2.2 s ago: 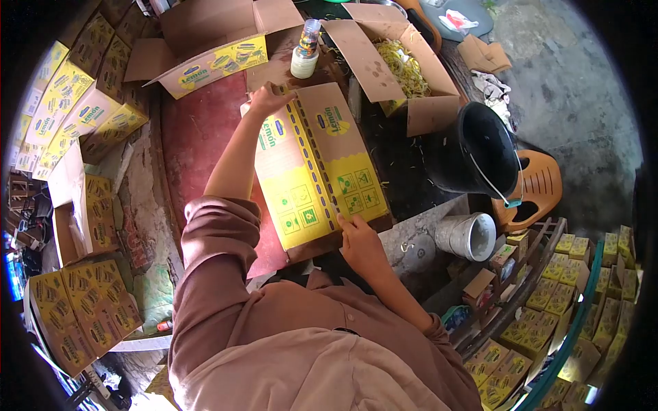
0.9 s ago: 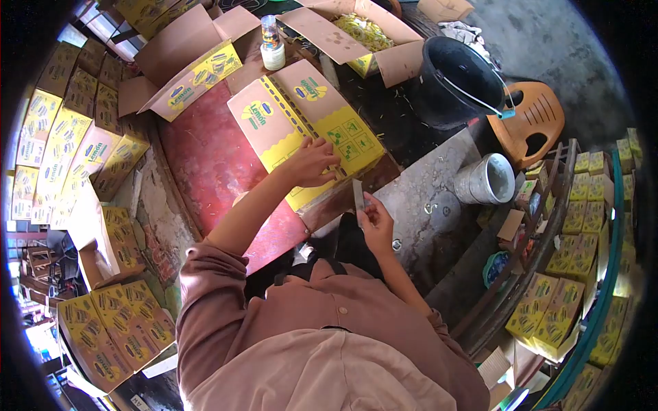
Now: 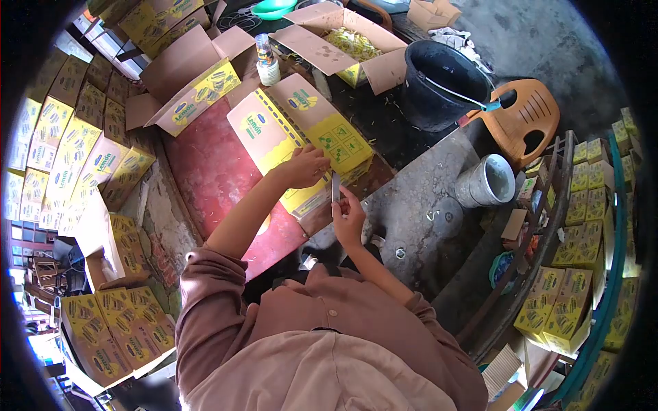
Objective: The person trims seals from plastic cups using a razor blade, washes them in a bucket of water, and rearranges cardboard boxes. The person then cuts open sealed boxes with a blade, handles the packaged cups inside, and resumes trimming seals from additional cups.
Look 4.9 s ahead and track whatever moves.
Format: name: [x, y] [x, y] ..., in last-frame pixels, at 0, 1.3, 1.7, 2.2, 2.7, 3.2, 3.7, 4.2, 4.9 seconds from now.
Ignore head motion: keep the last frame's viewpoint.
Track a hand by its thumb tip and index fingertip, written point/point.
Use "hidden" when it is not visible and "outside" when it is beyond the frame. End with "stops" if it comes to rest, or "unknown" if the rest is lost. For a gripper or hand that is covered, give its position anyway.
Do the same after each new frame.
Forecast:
metal cutter blade: [335, 188] [369, 170] [379, 171] [387, 170] [386, 167] [375, 153] [364, 117] [387, 142] [338, 182]
left hand: [322, 173]/[324, 170] [267, 203]/[262, 192] [266, 176]/[250, 149] [249, 207]/[233, 193] [277, 178]/[245, 183] [276, 173]/[247, 162] [275, 173]/[250, 163] [321, 152]/[299, 144] [308, 136]/[314, 137]
right hand: [334, 204]/[340, 188] [365, 186]/[376, 169] [375, 187]/[386, 172] [384, 184]/[392, 170] [383, 180]/[392, 166] [382, 149]/[380, 140] [371, 134]/[368, 124] [389, 159]/[389, 149] [356, 193]/[352, 187]

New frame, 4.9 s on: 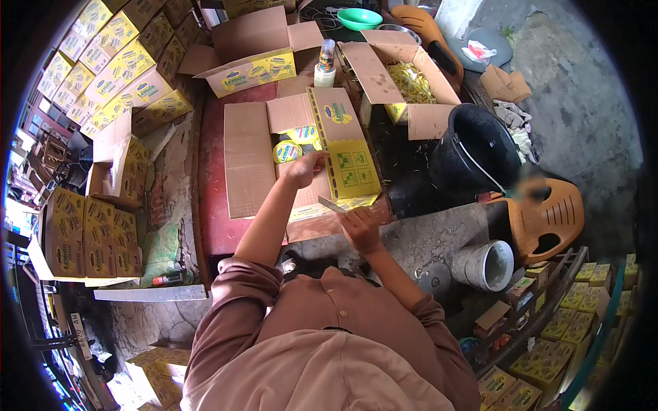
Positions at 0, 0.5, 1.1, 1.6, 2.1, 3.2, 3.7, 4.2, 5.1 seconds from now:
yellow cardboard box of drink cups: [319, 154] [317, 155] [318, 153] [321, 146] [316, 148] [316, 149] [319, 144] [323, 153] [260, 149]
metal cutter blade: [331, 206] [330, 202] [357, 212] [432, 257] [443, 256] [448, 259] [409, 216] [451, 207] [203, 220]
left hand: [326, 152]/[331, 156] [323, 153]/[322, 158] [323, 140]/[327, 144] [422, 151]/[403, 119] [402, 174]/[394, 148] [390, 176]/[386, 158] [321, 175]/[305, 154] [333, 239]/[329, 231] [180, 289]/[191, 269]
right hand: [344, 222]/[341, 216] [339, 217]/[338, 213] [366, 227]/[366, 225] [431, 263]/[431, 261] [445, 259]/[444, 258] [448, 266]/[450, 263] [413, 218]/[413, 215] [447, 222]/[450, 221] [209, 227]/[211, 219]

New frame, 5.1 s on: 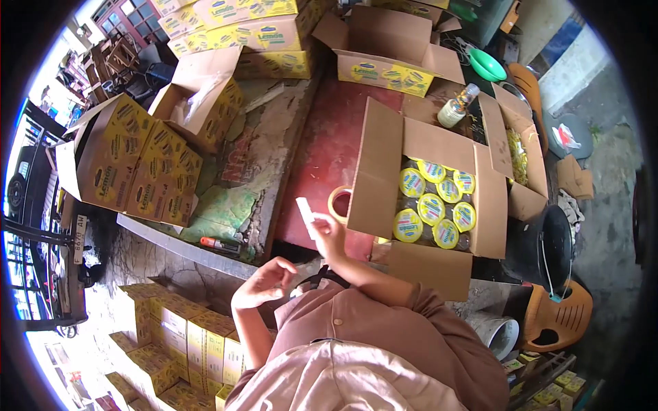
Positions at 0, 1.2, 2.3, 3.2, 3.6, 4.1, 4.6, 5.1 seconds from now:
yellow cardboard box of drink cups: [436, 195] [435, 196] [430, 189] [438, 184] stops
plastic cup with yellow lemon seal: [407, 226] [407, 226] [407, 226] [406, 225] [414, 221] [486, 333] [521, 357] [559, 296]
left hand: [285, 298]/[297, 275] [384, 240]/[381, 215] [407, 247]/[407, 226] [412, 259]/[396, 232] [403, 267]/[396, 236] [479, 348]/[500, 316] [527, 368]/[546, 345] [573, 310]/[581, 287]
right hand: [310, 223]/[314, 215] [457, 165]/[452, 168] [431, 122]/[447, 132] [414, 235]/[405, 209] [423, 233]/[421, 204] [489, 346]/[514, 327] [512, 364]/[523, 354] [559, 305]/[566, 288]

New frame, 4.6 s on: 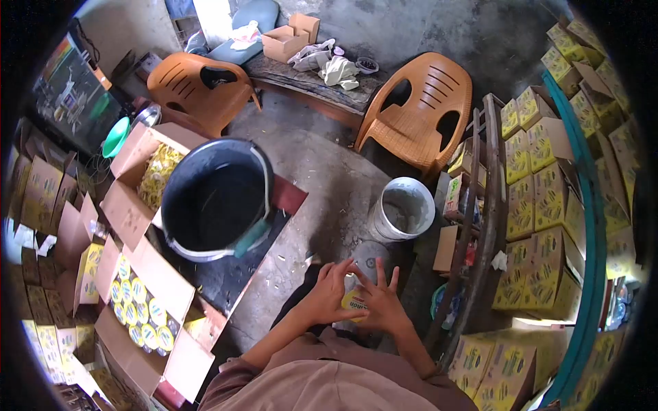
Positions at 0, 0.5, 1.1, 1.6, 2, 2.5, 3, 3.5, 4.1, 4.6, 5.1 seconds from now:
metal trimming blade: hidden hidden hidden hidden hidden hidden [145, 114] [124, 115] [136, 119] [167, 133] [173, 142]
plastic cup with yellow lemon seal: [355, 298] [314, 171] [284, 80] [205, 83] [179, 124] [176, 132] [156, 150] [139, 136] [167, 141] [180, 153] [182, 155]
left hand: [365, 316]/[353, 260] [358, 147]/[330, 116] [267, 85]/[241, 89] [216, 80]/[199, 87] [180, 114]/[173, 123] [170, 129]/[168, 141] [155, 143]/[152, 155] [144, 130]/[132, 134] [166, 138]/[161, 140] [178, 143]/[173, 156] [180, 144]/[175, 159]
right hand: [355, 318]/[356, 289] [340, 170]/[321, 147] [296, 80]/[274, 76] [214, 74]/[189, 79] [159, 109]/[158, 108] [150, 130]/[148, 131] [145, 114]/[146, 115] [126, 113]/[125, 113] [141, 114]/[131, 120] [157, 135]/[162, 132] [165, 143]/[171, 138]

